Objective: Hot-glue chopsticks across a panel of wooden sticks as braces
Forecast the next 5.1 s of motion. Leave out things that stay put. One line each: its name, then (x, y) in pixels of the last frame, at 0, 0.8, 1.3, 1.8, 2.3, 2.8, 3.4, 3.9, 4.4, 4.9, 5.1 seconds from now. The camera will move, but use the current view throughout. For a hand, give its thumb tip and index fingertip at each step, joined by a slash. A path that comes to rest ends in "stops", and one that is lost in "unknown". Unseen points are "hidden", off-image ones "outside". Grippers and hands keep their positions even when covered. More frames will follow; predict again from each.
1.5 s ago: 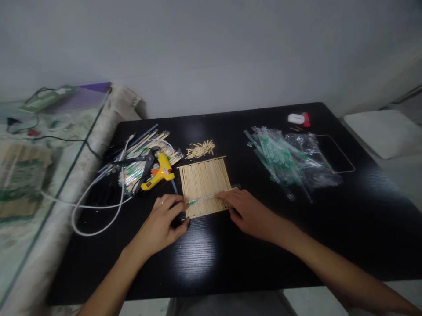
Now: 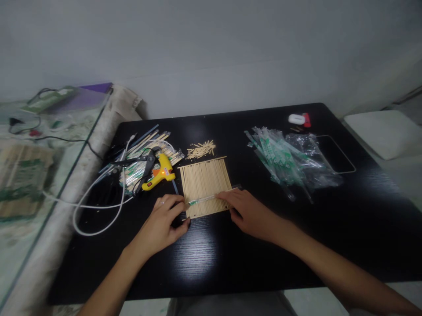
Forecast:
left hand: (186, 217)/(190, 210) (186, 217)/(190, 210) (186, 218)/(189, 210) (187, 217)/(190, 210) (186, 217)/(190, 210) (187, 216)/(189, 210) (183, 213)/(185, 207) (185, 210)/(187, 204) (186, 214)/(187, 203) stops

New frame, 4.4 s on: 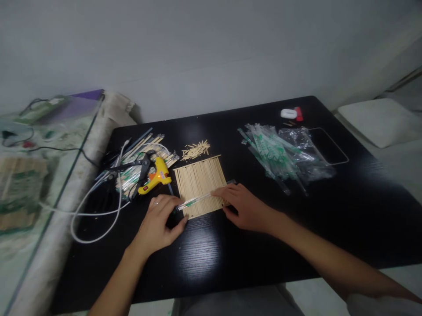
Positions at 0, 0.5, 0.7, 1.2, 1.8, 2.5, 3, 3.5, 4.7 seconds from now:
yellow hot glue gun: (158, 175) (158, 175) (158, 175) (158, 175) (158, 175) (154, 171) (144, 202) (154, 222) (164, 215)
left hand: (184, 215)/(184, 205) (186, 218)/(186, 203) (186, 218)/(187, 204) (186, 218)/(190, 206) (163, 196)/(164, 180) (154, 180)/(150, 171) (152, 206)/(150, 204) (161, 225)/(155, 231) (170, 220)/(160, 226)

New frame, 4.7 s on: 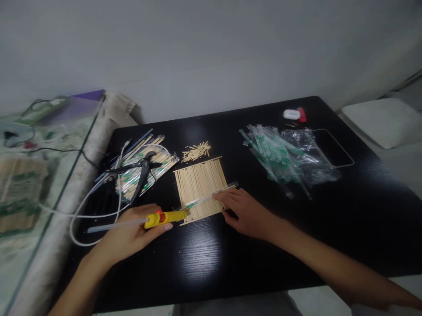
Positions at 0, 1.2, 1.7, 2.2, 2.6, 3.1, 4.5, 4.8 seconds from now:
yellow hot glue gun: (164, 219) (163, 223) (140, 173) (154, 179) (143, 182) stops
left hand: (170, 223)/(159, 229) (169, 227)/(159, 233) (143, 183)/(143, 174) (148, 187)/(153, 172) (177, 176)/(183, 172) (179, 173)/(184, 168) (177, 179)/(183, 173) (175, 189)/(179, 188)

